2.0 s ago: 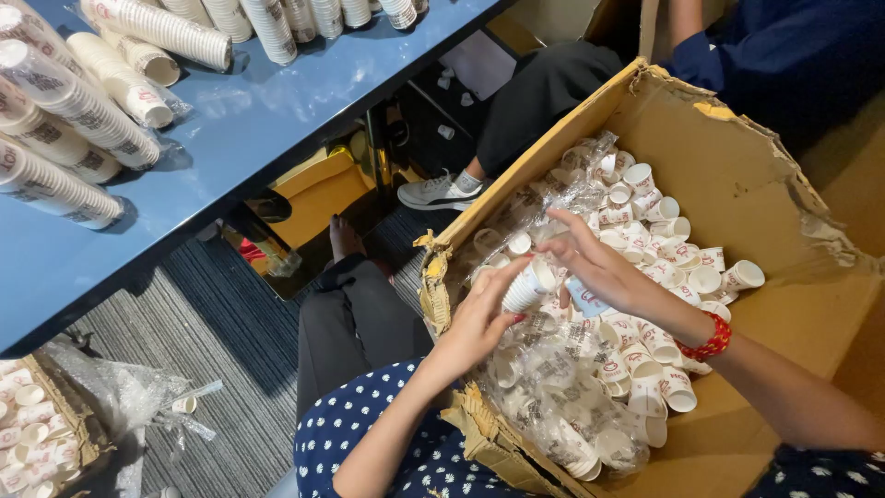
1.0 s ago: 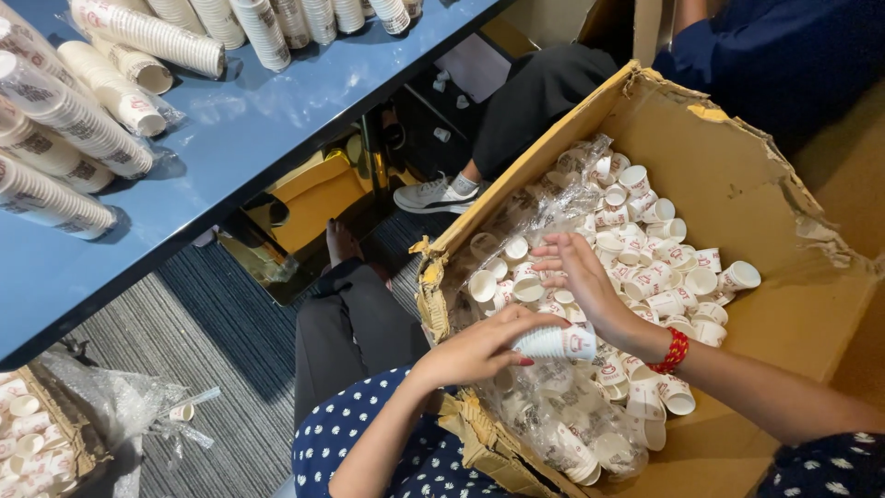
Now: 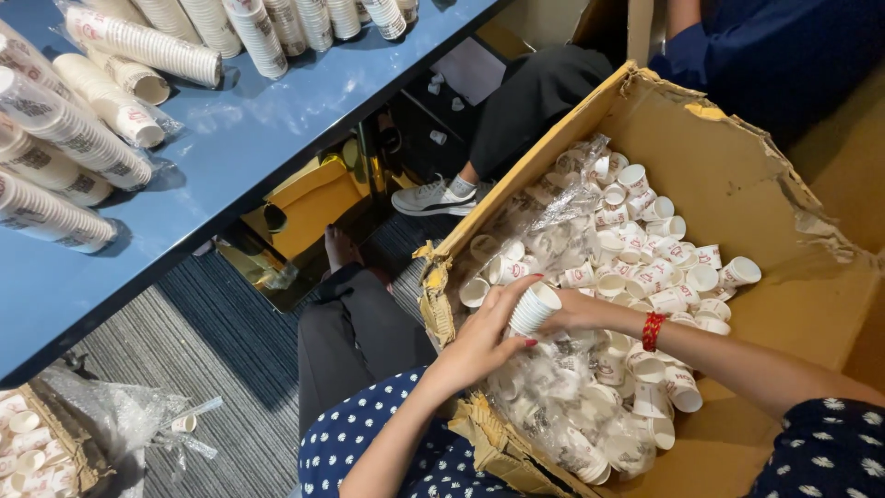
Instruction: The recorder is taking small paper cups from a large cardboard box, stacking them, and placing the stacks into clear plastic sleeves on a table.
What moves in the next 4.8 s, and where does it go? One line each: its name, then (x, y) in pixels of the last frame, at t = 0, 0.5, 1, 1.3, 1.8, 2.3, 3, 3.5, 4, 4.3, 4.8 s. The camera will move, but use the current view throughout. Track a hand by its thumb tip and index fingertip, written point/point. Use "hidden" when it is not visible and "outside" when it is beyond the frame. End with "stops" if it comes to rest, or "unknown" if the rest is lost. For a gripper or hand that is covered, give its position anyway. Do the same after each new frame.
stack of white paper cups: (534, 308) (513, 298) (521, 316) (511, 301) (511, 300) (521, 308) (509, 329) (524, 317) (524, 312) (527, 311) (536, 328)
handful of printed paper cups: hidden (567, 245) (543, 274) (540, 271) (553, 296) (558, 268) (532, 322) (554, 292) (553, 293) (555, 297) hidden
left hand: (531, 344)/(537, 275) (507, 331)/(510, 268) (519, 350)/(528, 284) (515, 333)/(508, 267) (519, 337)/(507, 261) (513, 346)/(521, 275) (508, 354)/(513, 288) (515, 350)/(528, 283) (521, 347)/(527, 280) (523, 350)/(528, 271) (524, 362)/(552, 291)
right hand: (542, 328)/(527, 311) (574, 250)/(556, 210) (539, 301)/(531, 271) (534, 291)/(556, 272) (534, 304)/(531, 299) (566, 240)/(542, 251) (544, 301)/(506, 299) (568, 225)/(550, 273) (551, 229)/(562, 277) (549, 233)/(563, 276) (527, 264)/(511, 295)

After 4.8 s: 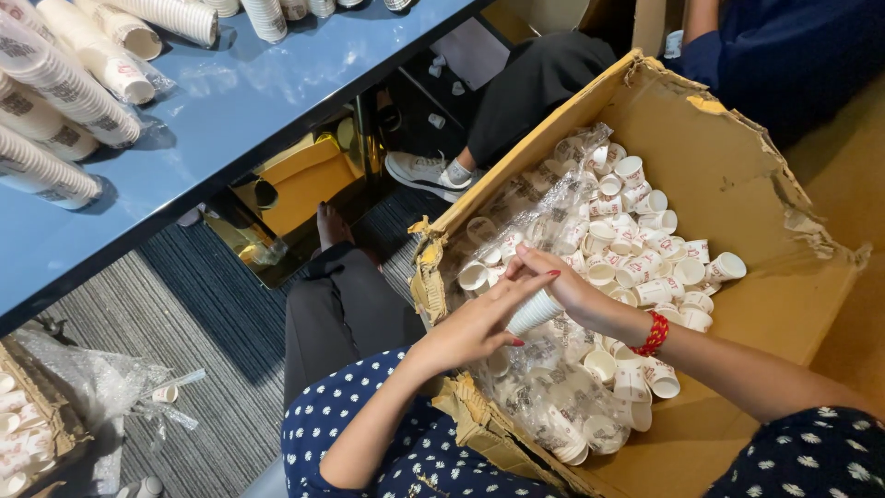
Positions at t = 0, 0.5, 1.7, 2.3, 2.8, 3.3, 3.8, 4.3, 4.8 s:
stack of white paper cups: (534, 311) (518, 283) (504, 278) (521, 298) (527, 298) (517, 287) (515, 290) (521, 297) (515, 282)
handful of printed paper cups: hidden hidden (549, 289) (559, 287) (554, 289) (550, 267) (549, 274) (548, 263) (548, 249)
left hand: (520, 344)/(552, 275) (518, 323)/(521, 246) (507, 318)/(498, 240) (480, 324)/(529, 274) (483, 329)/(537, 275) (497, 322)/(521, 255) (495, 325)/(524, 261) (490, 327)/(528, 268) (503, 322)/(512, 249)
right hand: (528, 247)/(510, 278) (518, 313)/(508, 279) (551, 286)/(526, 269) (562, 295)/(542, 275) (550, 297)/(538, 287) (557, 271)/(553, 262) (553, 279)/(575, 260) (559, 270)/(550, 258) (537, 257)/(552, 222)

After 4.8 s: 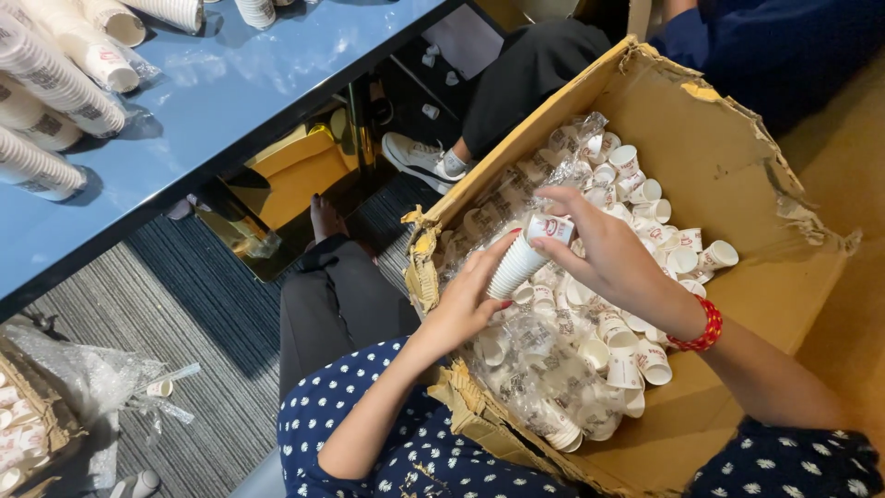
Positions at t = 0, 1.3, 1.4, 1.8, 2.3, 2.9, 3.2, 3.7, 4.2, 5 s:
stack of white paper cups: (517, 266) (499, 236) (502, 234) (503, 237) (503, 235) (500, 238) (499, 244) stops
few nested paper cups: hidden hidden hidden hidden (528, 218) (522, 252) (525, 244) (542, 195) (525, 211) hidden
left hand: (505, 306)/(514, 232) (503, 283)/(483, 210) (501, 281)/(485, 208) (500, 281)/(488, 209) (501, 281)/(487, 209) (499, 284)/(485, 213) (497, 290)/(484, 218) (499, 291)/(491, 218) stops
right hand: (540, 239)/(555, 204) (518, 272)/(511, 254) (515, 281)/(509, 258) (524, 293)/(505, 253) (525, 243)/(531, 230) (526, 285)/(525, 268) (527, 268)/(530, 254) (561, 209)/(552, 206) (554, 209)/(553, 208) (543, 255)/(539, 241)

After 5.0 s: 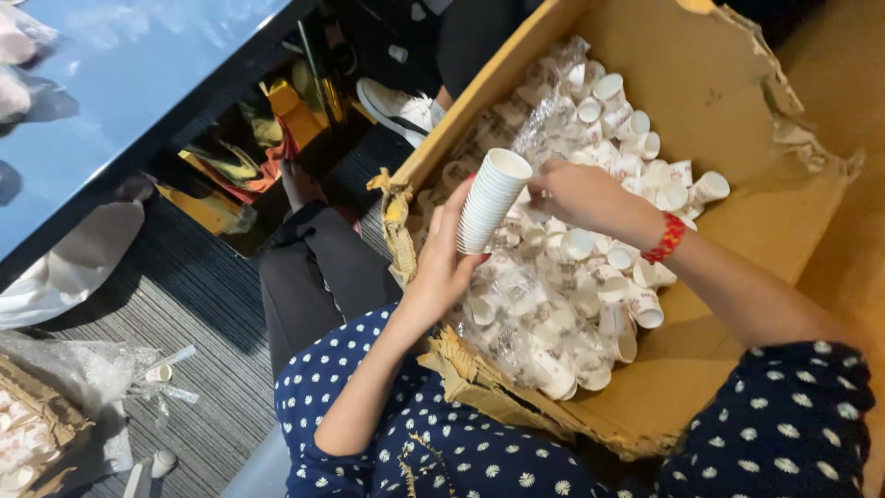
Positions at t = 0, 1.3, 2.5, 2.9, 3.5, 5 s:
stack of white paper cups: (491, 202) (364, 237) (51, 122) stops
clear printed plastic sleeve: hidden hidden hidden hidden (478, 206) (70, 51)
left hand: (484, 255)/(471, 180) (377, 271)/(286, 194) (206, 213)/(87, 208) (359, 324)/(350, 306) (312, 299)/(311, 289) outside
right hand: (536, 208)/(530, 194) (447, 194)/(406, 147) (245, 122)/(187, 52) (574, 67)/(575, 60) (479, 184)/(465, 166) (10, 56)/outside

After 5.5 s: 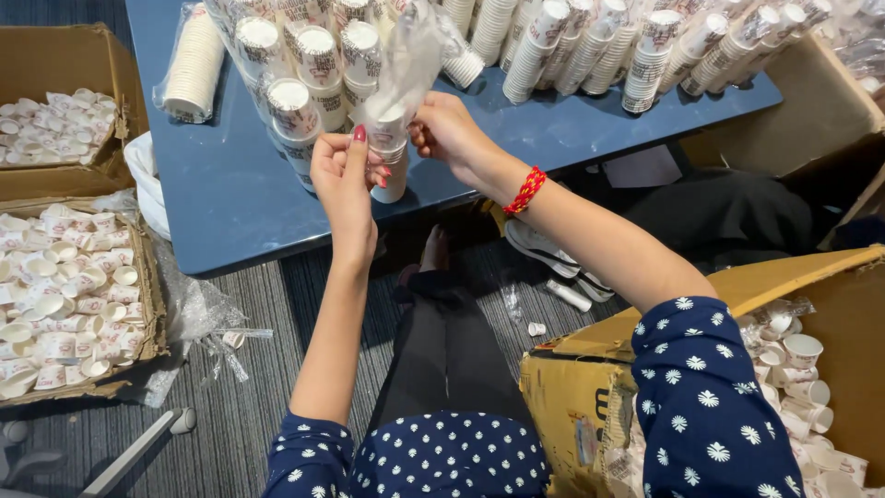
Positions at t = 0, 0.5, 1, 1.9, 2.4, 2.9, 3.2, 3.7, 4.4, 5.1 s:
stack of white paper cups: (387, 155) (387, 155) (433, 191) outside outside outside outside (583, 469) (544, 441) outside
clear printed plastic sleeve: (405, 80) (386, 144) (434, 187) outside (562, 466) outside outside (530, 396) (517, 393) (536, 471)
left hand: (356, 132)/(357, 143) (363, 185)/(362, 190) (370, 185)/(368, 188) (560, 412)/(553, 413) (547, 413)/(544, 416) (546, 422)/(535, 434) (560, 426)/(551, 431) outside/(542, 375) (564, 453)/(538, 405) outside/(576, 470)
right hand: (408, 114)/(408, 119) (402, 161)/(407, 167) (409, 181)/(411, 174) (652, 437)/(619, 415) (639, 444)/(628, 437) (606, 461)/(598, 450) (609, 462)/(603, 452) (630, 484)/(642, 493) (577, 477)/(594, 474) (603, 471)/(601, 474)

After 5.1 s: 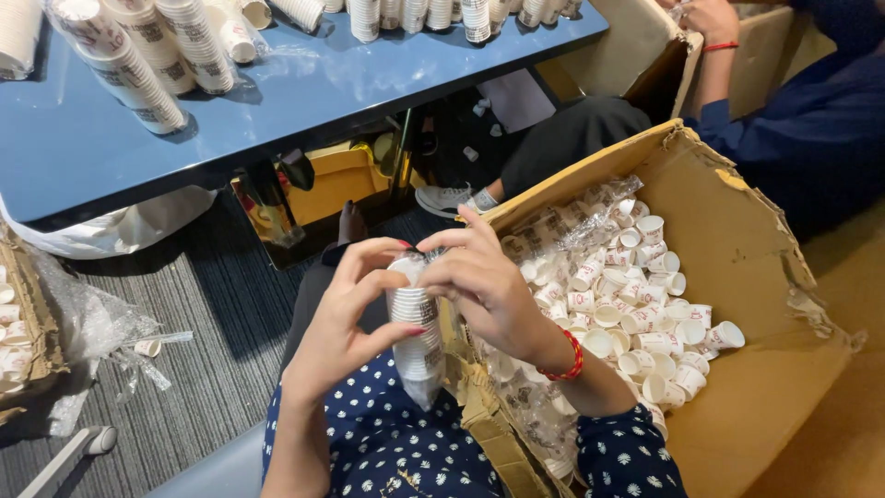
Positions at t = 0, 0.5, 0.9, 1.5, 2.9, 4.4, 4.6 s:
stack of white paper cups: (415, 332) (416, 370) (408, 382) (396, 280) (210, 81) hidden hidden
clear printed plastic sleeve: (416, 336) (416, 372) (408, 384) (396, 280) (210, 81) hidden hidden
left hand: (421, 327)/(408, 286) (395, 321)/(397, 309) (393, 323)/(395, 311) (401, 305)/(394, 241) (246, 121)/(116, 127) (534, 331)/(561, 310) (541, 350)/(576, 317)
right hand: (435, 286)/(426, 282) (424, 299)/(416, 302) (420, 308)/(405, 296) (443, 231)/(427, 219) (591, 301)/(565, 290) (544, 367)/(522, 341) (590, 291)/(582, 267)

